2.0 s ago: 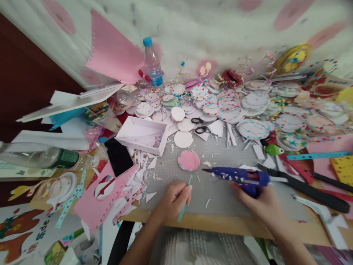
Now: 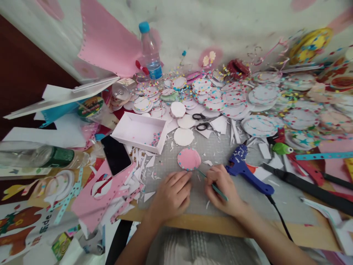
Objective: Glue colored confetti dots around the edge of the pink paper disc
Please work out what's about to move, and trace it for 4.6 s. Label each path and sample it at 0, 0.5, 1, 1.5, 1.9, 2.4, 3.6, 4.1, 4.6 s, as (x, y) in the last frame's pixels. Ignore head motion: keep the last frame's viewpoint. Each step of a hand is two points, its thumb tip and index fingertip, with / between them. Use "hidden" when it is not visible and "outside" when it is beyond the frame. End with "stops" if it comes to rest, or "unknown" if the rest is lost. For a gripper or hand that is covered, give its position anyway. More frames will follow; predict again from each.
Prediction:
teal tweezers: (212, 185) (212, 187) (215, 187) (213, 189) (212, 189) (230, 181) (157, 130) stops
left hand: (188, 192)/(195, 186) (187, 191)/(194, 184) (187, 190)/(195, 183) (187, 191)/(194, 184) (187, 190)/(195, 184) (185, 192)/(193, 185) (188, 194)/(187, 182) stops
right hand: (207, 181)/(210, 188) (207, 183)/(209, 189) (208, 183)/(211, 190) (207, 183)/(207, 190) (207, 183)/(207, 190) (224, 178)/(231, 182) (154, 133)/(153, 134) (155, 136)/(153, 135) (154, 132)/(153, 133)

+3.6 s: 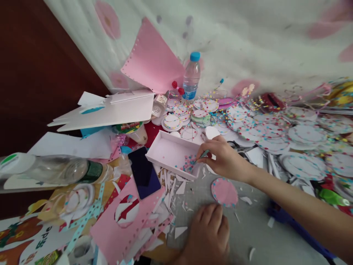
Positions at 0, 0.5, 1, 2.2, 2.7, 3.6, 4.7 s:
teal tweezers: (202, 156) (200, 157) (204, 156) (202, 158) (201, 159) (238, 157) outside
left hand: (231, 236)/(226, 219) (231, 235)/(226, 218) (230, 237)/(226, 218) (229, 235)/(226, 218) (230, 234)/(227, 218) (223, 233)/(230, 223) outside
right hand: (197, 159)/(197, 160) (196, 161)/(196, 161) (198, 158)/(198, 159) (199, 160)/(198, 161) (199, 160)/(198, 163) (231, 157)/(233, 157) outside

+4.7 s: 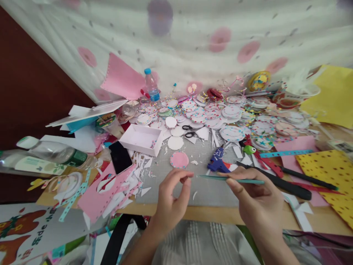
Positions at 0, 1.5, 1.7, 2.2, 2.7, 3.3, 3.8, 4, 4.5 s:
blue hot glue gun: (218, 163) (218, 163) (218, 163) (223, 166) (220, 168) (216, 168) stops
teal tweezers: (232, 179) (195, 182) (187, 181) (172, 176) (184, 186) (182, 185) stops
left hand: (187, 181)/(194, 177) (193, 168)/(202, 180) (184, 168)/(191, 179) (171, 168)/(176, 175) (187, 174)/(188, 188) stops
right hand: (228, 178)/(231, 179) (205, 191)/(194, 186) (211, 180)/(202, 171) (228, 174)/(227, 163) (209, 173)/(219, 180) (210, 175)/(217, 181) stops

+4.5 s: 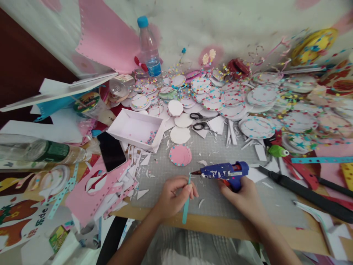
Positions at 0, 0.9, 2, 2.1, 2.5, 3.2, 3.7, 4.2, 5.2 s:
blue hot glue gun: (228, 173) (228, 174) (235, 165) stops
teal tweezers: (187, 199) (186, 198) (202, 201) (203, 198) (211, 180) (202, 178) (201, 178) (201, 180) (246, 190)
left hand: (194, 184)/(191, 202) (192, 184)/(190, 202) (197, 177)/(201, 194) (196, 172)/(195, 192) (185, 192)/(192, 186) (182, 189)/(189, 179) (181, 187)/(188, 177) (181, 187)/(187, 177) (150, 158)/(147, 146)
right hand: (221, 182)/(229, 189) (221, 182)/(230, 192) (200, 193)/(195, 197) (197, 188)/(198, 197) (203, 175)/(206, 180) (197, 174)/(198, 178) (197, 175)/(197, 179) (197, 175)/(196, 181) (230, 183)/(236, 179)

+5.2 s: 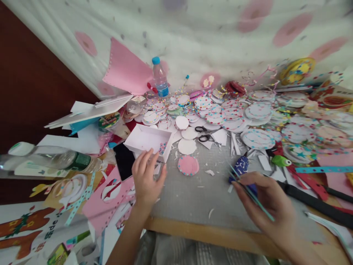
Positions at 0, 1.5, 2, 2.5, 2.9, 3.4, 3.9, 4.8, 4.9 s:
teal tweezers: (251, 194) (167, 142) (170, 140) (176, 142) (212, 184) (250, 209) (247, 204) (219, 202) (214, 208)
left hand: (163, 167)/(161, 156) (162, 169)/(163, 162) (162, 169)/(163, 161) (155, 162)/(157, 158) (176, 182)/(180, 181) (204, 196)/(207, 198) (205, 195)/(210, 197) (209, 187)/(218, 200) (204, 186)/(212, 200)
right hand: (236, 189)/(241, 183) (164, 145)/(163, 145) (166, 142)/(171, 139) (169, 143)/(180, 141) (202, 183)/(212, 184) (240, 207)/(257, 213) (237, 204)/(252, 207) (223, 207)/(224, 211) (225, 213)/(213, 219)

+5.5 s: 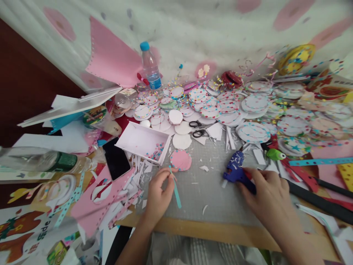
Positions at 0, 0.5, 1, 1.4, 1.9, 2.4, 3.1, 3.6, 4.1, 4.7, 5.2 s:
blue hot glue gun: (236, 171) (244, 177) (233, 179) (231, 181) (230, 182) (253, 178) (233, 171) stops
teal tweezers: (175, 188) (192, 198) (192, 197) (192, 199) (192, 199) (193, 202) (198, 210) (219, 184) (212, 186) (207, 186) (208, 186)
left hand: (171, 176)/(176, 182) (191, 184)/(194, 195) (194, 184)/(196, 196) (193, 185)/(197, 197) (194, 185)/(197, 197) (194, 187)/(197, 199) (192, 185)/(197, 195) (184, 192)/(187, 182) (191, 199)/(194, 182) stops
right hand: (241, 180)/(244, 169) (252, 188)/(236, 190) (223, 191)/(225, 191) (222, 193)/(228, 197) (223, 193)/(226, 195) (247, 191)/(244, 179) (196, 201)/(193, 208) (211, 180)/(215, 185) (205, 182)/(207, 186) (202, 182)/(203, 186) (203, 183)/(204, 187)

